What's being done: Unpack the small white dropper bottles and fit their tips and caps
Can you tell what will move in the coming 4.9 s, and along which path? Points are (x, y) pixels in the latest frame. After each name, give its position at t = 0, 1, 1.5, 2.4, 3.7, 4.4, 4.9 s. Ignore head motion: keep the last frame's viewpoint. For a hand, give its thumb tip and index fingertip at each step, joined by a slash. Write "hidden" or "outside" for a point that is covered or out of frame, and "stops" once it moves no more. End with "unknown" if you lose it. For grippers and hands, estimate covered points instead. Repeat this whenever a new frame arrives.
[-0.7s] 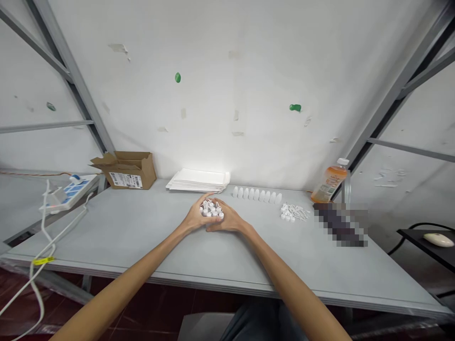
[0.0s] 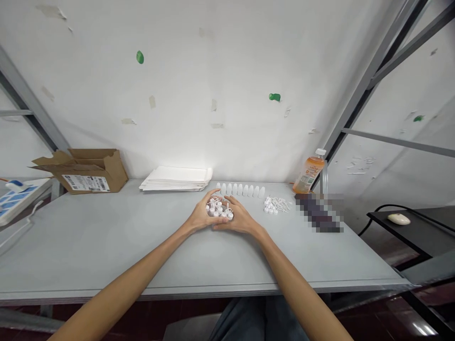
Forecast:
left hand: (227, 221)/(220, 190) (222, 214)/(219, 199) (220, 212)/(217, 194) (243, 223)/(244, 222) (232, 221)/(238, 219) (243, 211)/(245, 203) (241, 207)/(244, 207)
right hand: (213, 231)/(215, 203) (215, 218)/(218, 207) (218, 215)/(223, 203) (250, 214)/(239, 207) (266, 190)/(259, 188) (249, 204)/(242, 203) (246, 204)/(239, 204)

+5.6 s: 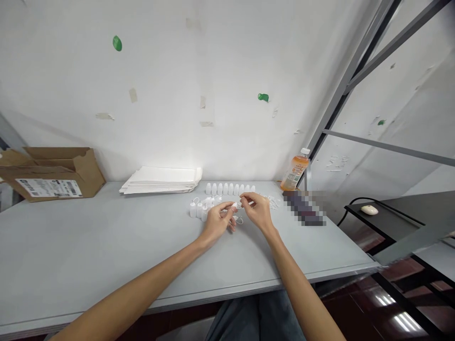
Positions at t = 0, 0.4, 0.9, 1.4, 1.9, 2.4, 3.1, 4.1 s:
small white bottle cap: hidden hidden (237, 206) (238, 207) (239, 204) (241, 202) (253, 192) hidden
left hand: (239, 206)/(238, 205) (240, 211)/(237, 205) (238, 209)/(237, 211) (238, 211)/(239, 213) (231, 201)/(234, 214) (237, 208)/(236, 212) (235, 204)/(232, 219) (239, 212)/(237, 210)
right hand: (244, 199)/(239, 200) (236, 202)/(240, 210) (238, 198)/(240, 211) (235, 202)/(240, 212) (237, 203)/(236, 207) (239, 199)/(242, 209) (253, 194)/(251, 196) (264, 194)/(263, 205)

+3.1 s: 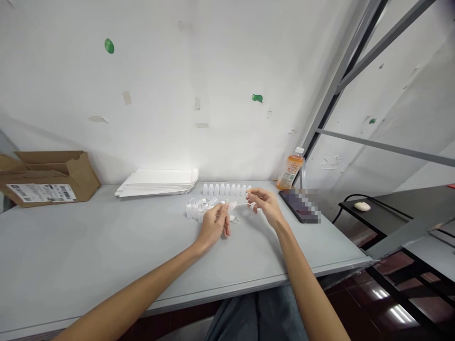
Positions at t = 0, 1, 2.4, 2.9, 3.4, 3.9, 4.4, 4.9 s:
small white dropper bottle: (230, 207) (232, 208) (225, 207) (225, 204) (228, 206) (233, 209) (214, 187) (196, 184)
white dropper tip with thin tube: (240, 206) (244, 210) (232, 203) (232, 199) (238, 194) (272, 193) hidden hidden
left hand: (231, 204)/(228, 219) (235, 212)/(233, 210) (231, 203)/(231, 208) (229, 201)/(229, 210) (230, 200)/(233, 208) (237, 211)/(237, 210) (219, 189)/(217, 183) (199, 186)/(198, 184)
right hand: (248, 194)/(247, 195) (260, 193)/(259, 204) (232, 201)/(234, 207) (231, 196)/(233, 202) (239, 189)/(241, 197) (275, 191)/(271, 192) (270, 193)/(267, 193) (271, 193)/(268, 194)

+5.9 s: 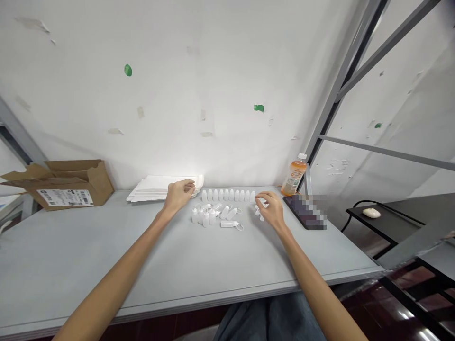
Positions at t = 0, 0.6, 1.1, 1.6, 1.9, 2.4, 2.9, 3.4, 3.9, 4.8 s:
left hand: (195, 187)/(196, 185) (227, 227)/(233, 229) (238, 232)/(239, 225) (235, 229)/(237, 227) (236, 228)/(238, 232) (238, 223)/(231, 237) (237, 223)/(234, 234) (236, 223)/(237, 229) (236, 230)/(233, 223) (234, 222)/(232, 223)
right hand: (258, 199)/(254, 198) (237, 227)/(238, 226) (242, 230)/(237, 227) (240, 226)/(239, 229) (240, 227)/(240, 230) (241, 225)/(241, 227) (243, 219)/(242, 219) (238, 214)/(237, 217) (231, 223)/(237, 231) (234, 224)/(235, 225)

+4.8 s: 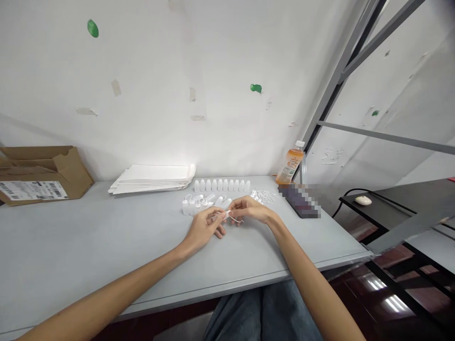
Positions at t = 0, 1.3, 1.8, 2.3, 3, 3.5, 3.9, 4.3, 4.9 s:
small white bottle cap: hidden (235, 210) (232, 211) (233, 210) (233, 205) (264, 185) (266, 198) (263, 208) (260, 208)
left hand: (229, 214)/(227, 214) (231, 220)/(228, 213) (229, 216)/(227, 218) (229, 219)/(227, 215) (225, 208)/(223, 225) stops
right hand: (228, 215)/(230, 216) (232, 211)/(232, 215) (231, 215)/(230, 215) (232, 213)/(231, 213) (235, 212)/(232, 209) (262, 185)/(264, 185) (264, 202)/(266, 200) (262, 212)/(265, 207) (257, 210)/(267, 210)

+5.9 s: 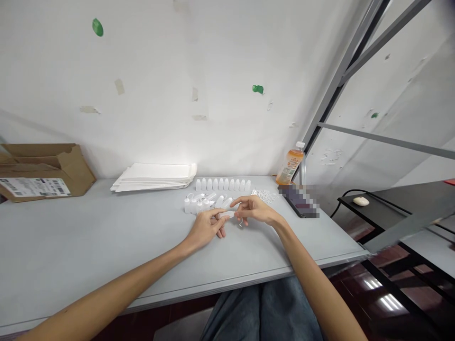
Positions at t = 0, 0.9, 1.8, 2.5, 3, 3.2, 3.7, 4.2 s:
small white dropper bottle: (227, 215) (229, 216) (228, 212) (228, 213) (228, 215) (228, 213) (226, 207) (247, 182)
white dropper tip with thin tube: (240, 221) (246, 216) (251, 199) (271, 188) (271, 191) hidden hidden hidden
left hand: (231, 216)/(230, 217) (231, 216)/(230, 224) (228, 215)/(230, 211) (228, 215)/(228, 209) (228, 215)/(229, 218) (227, 215)/(229, 213) (226, 213)/(226, 205) (227, 216)/(228, 214)
right hand: (235, 216)/(231, 209) (238, 213)/(237, 214) (253, 196)/(251, 198) (272, 187)/(269, 185) (272, 189)/(268, 190) (267, 184)/(264, 186) (227, 207)/(227, 203) (248, 173)/(251, 176)

